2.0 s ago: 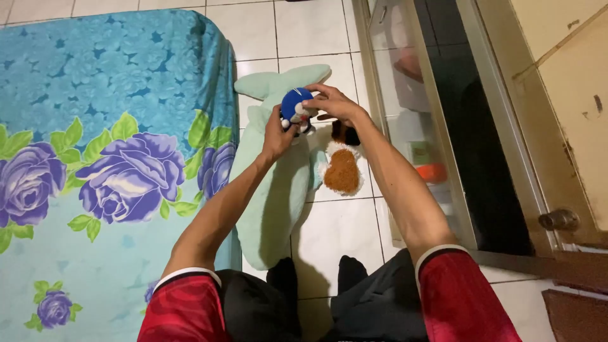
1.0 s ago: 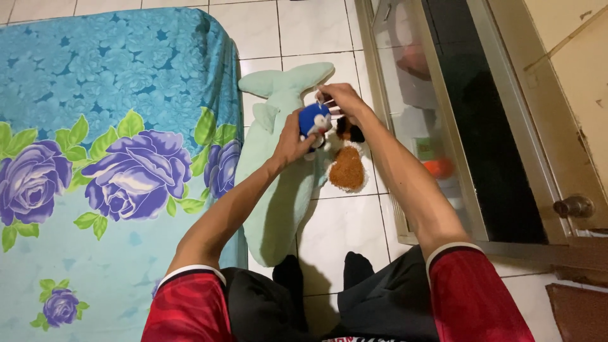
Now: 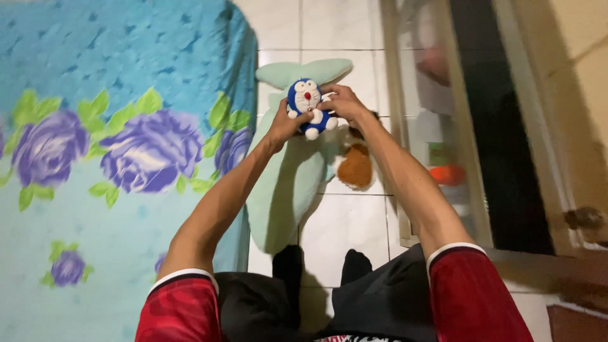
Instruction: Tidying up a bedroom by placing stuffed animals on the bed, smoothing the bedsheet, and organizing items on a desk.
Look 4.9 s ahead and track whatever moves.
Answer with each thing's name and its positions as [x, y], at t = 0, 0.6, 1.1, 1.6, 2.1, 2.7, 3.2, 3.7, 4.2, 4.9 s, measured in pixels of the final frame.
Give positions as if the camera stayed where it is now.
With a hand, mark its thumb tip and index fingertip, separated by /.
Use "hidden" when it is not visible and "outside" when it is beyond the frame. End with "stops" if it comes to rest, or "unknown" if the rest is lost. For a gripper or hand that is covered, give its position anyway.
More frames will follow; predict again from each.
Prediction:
small blue Doraemon plush: [308, 107] [102, 195] outside outside outside outside outside hidden outside outside
left hand: [316, 111]/[295, 95] [120, 193]/[92, 191] outside outside outside outside outside unknown
right hand: [316, 106]/[318, 91] [114, 191]/[120, 184] [23, 341]/[28, 341] outside outside outside outside unknown

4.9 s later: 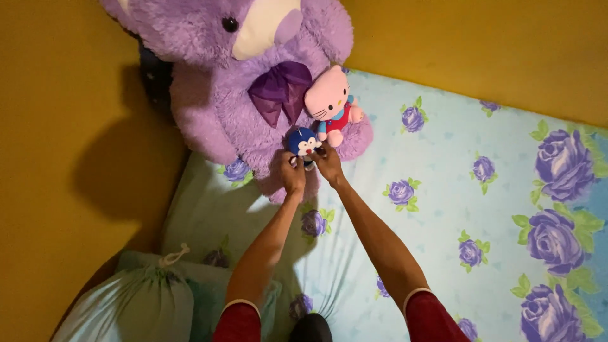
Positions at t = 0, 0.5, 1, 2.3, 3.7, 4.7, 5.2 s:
small blue Doraemon plush: [303, 147] [306, 141] [306, 140] outside hidden hidden hidden
left hand: [300, 157]/[296, 157] [305, 146]/[294, 143] [306, 153]/[294, 149] outside outside outside outside
right hand: [308, 151]/[312, 142] [307, 151]/[309, 143] [310, 158]/[314, 147] outside outside outside outside

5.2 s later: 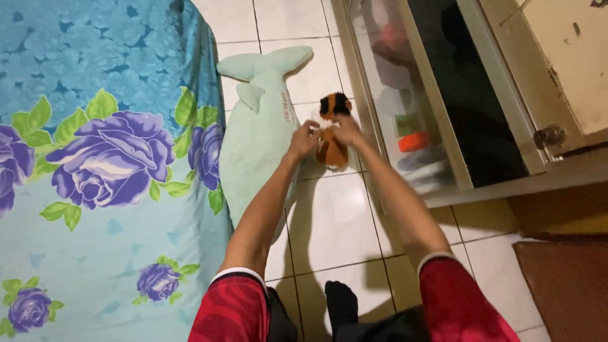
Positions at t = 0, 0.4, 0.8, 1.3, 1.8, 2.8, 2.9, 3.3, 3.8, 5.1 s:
brown, white and black plush dog: [333, 133] [332, 171] [334, 174] [316, 141] [293, 132] [262, 129] [238, 133] [64, 239] [93, 318] outside
left hand: [323, 129]/[318, 125] [323, 158]/[317, 153] [320, 167]/[321, 173] [345, 139]/[316, 133] [317, 134]/[294, 125] [255, 134]/[237, 114] [235, 136]/[217, 118] [60, 252]/[20, 249] [66, 327]/[59, 337] outside
right hand: [330, 126]/[330, 121] [340, 165]/[341, 168] [341, 168]/[340, 176] [329, 145]/[332, 142] [313, 134]/[319, 125] [259, 128]/[264, 121] [234, 133]/[239, 124] [66, 232]/[75, 202] [80, 315]/[86, 299] outside

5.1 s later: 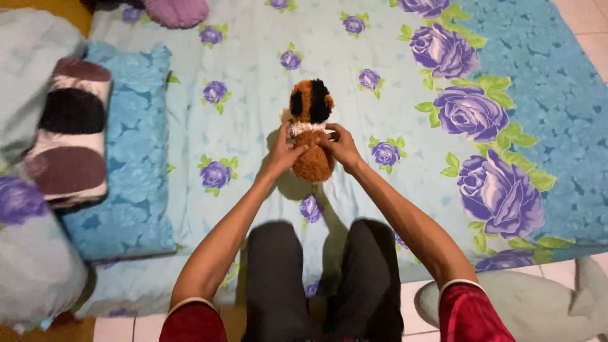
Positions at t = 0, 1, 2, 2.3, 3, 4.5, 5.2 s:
brown, white and black plush dog: [310, 133] [256, 73] [194, 7] [187, 10] [183, 17] outside outside
left hand: [310, 147]/[289, 122] [250, 31]/[216, 6] outside outside outside outside [242, 20]/[229, 3]
right hand: [315, 140]/[325, 126] [247, 30]/[257, 22] outside outside outside outside outside

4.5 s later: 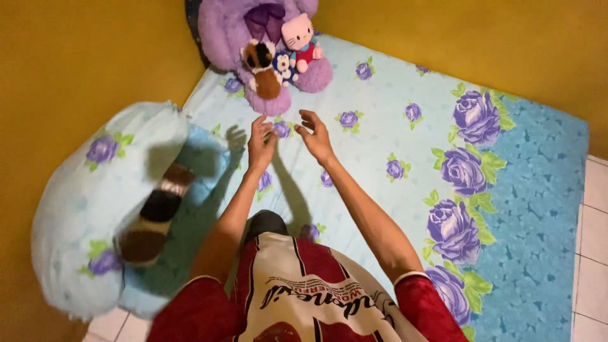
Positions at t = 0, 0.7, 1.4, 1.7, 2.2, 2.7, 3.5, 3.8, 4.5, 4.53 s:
left hand: [275, 131]/[263, 116] [283, 207]/[280, 193] [285, 270]/[285, 259] [300, 274]/[299, 264] outside outside outside outside outside outside
right hand: [294, 126]/[299, 109] [305, 196]/[304, 187] [302, 274]/[303, 265] [315, 287]/[314, 277] outside outside outside outside outside outside

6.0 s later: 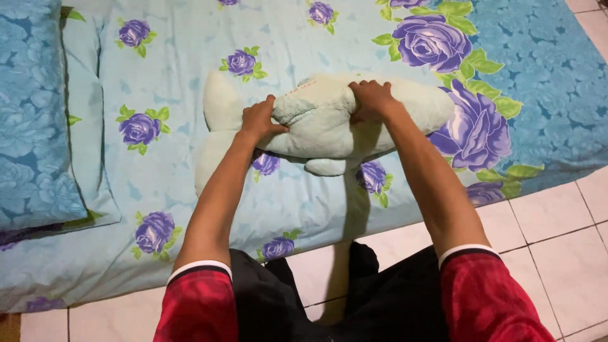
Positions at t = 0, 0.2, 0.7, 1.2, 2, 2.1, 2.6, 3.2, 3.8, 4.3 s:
mint green whale plush: [328, 119] [328, 115] [324, 112] [319, 107] [325, 115] [328, 108] [318, 130] [317, 128] [294, 30] outside
left hand: [287, 131]/[275, 106] [286, 120]/[273, 103] [273, 118]/[271, 72] [268, 129]/[241, 112] [288, 116]/[284, 103] [285, 99]/[282, 95] [274, 141]/[274, 96] [268, 143]/[263, 122] [209, 50]/[209, 28] outside
right hand: [352, 123]/[351, 89] [361, 104]/[355, 86] [358, 105]/[343, 62] [370, 91]/[373, 83] [361, 99]/[351, 81] [357, 92]/[353, 79] [347, 131]/[339, 87] [355, 139]/[350, 107] [363, 33]/[352, 6] outside

